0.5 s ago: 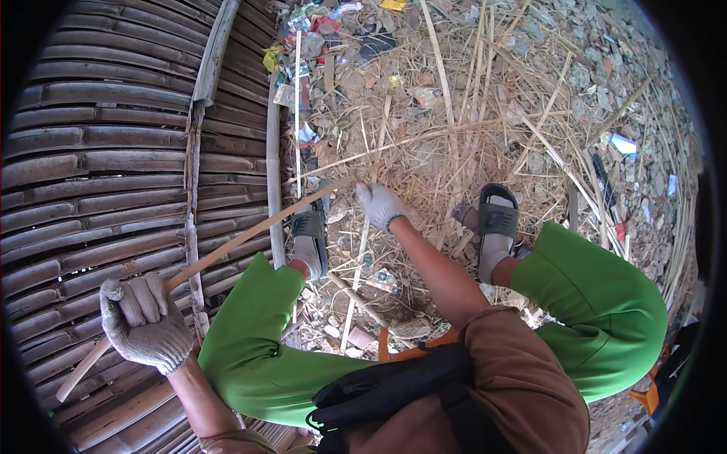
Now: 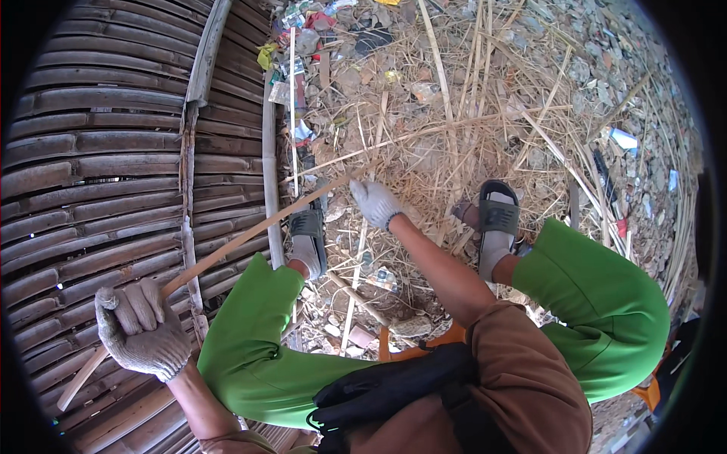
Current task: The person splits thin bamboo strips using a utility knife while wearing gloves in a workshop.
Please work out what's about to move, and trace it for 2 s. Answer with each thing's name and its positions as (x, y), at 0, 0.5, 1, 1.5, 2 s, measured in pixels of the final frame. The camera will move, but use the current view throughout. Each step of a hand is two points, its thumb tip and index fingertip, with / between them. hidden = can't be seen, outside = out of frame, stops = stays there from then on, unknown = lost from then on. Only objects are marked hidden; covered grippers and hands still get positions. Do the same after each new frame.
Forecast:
long thin bamboo strip: (229, 246) (229, 246) (227, 248) (220, 258) (200, 288)
small red utility knife: (353, 182) (363, 173) (378, 171) (285, 220) (242, 261)
left hand: (101, 305)/(113, 307) (101, 305)/(114, 306) (101, 301)/(112, 305) (104, 300)/(114, 301) (115, 310)/(127, 313)
right hand: (359, 175)/(365, 191) (359, 175)/(366, 188) (373, 168)/(377, 184) (292, 220)/(308, 237) (252, 266)/(270, 266)

